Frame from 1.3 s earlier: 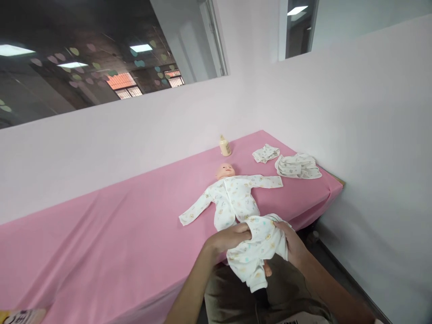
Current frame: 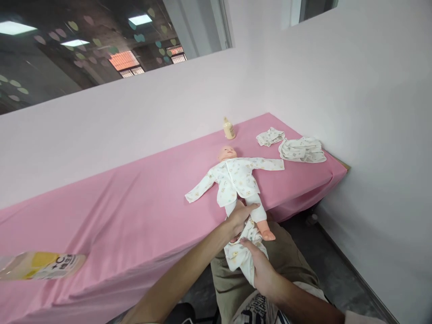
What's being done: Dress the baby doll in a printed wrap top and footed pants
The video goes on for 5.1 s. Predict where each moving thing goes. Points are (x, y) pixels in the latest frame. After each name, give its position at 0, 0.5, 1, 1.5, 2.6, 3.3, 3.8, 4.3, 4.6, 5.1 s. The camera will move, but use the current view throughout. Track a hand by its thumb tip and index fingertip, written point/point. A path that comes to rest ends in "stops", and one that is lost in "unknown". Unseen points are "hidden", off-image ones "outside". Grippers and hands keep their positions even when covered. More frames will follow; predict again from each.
printed footed pants: (246, 252) (258, 251) (263, 245) (263, 233) (253, 222) (260, 219) (257, 220) (257, 219) (257, 216) (255, 220)
left hand: (261, 204)/(253, 204) (259, 201)/(251, 197) (259, 202)/(246, 190) (266, 226)/(256, 209) (241, 197)/(248, 195) (246, 206)/(246, 202) (239, 221)/(235, 212) (239, 209)/(238, 209) (240, 209)/(238, 209) (238, 208)/(235, 208)
right hand: (240, 240)/(239, 231) (263, 239)/(255, 234) (270, 237)/(262, 224) (262, 222)/(259, 218) unknown

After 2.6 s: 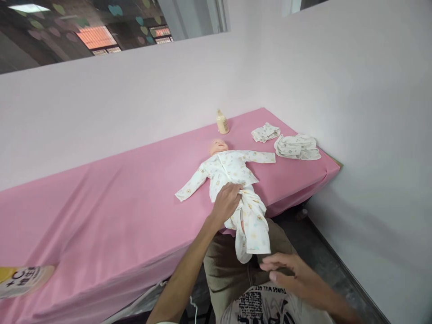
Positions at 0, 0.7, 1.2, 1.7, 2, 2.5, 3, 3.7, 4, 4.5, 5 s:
printed footed pants: (250, 221) (257, 217) (253, 219) (254, 217) (253, 214) (252, 218) (248, 212) (252, 221) stops
left hand: (238, 195)/(244, 192) (243, 204)/(242, 200) (235, 220)/(231, 210) (236, 208)/(235, 208) (237, 208)/(235, 208) (234, 206)/(231, 207) (230, 200)/(228, 201) (228, 194)/(228, 194) (223, 198)/(221, 194) (213, 183)/(206, 174) (212, 182)/(207, 174)

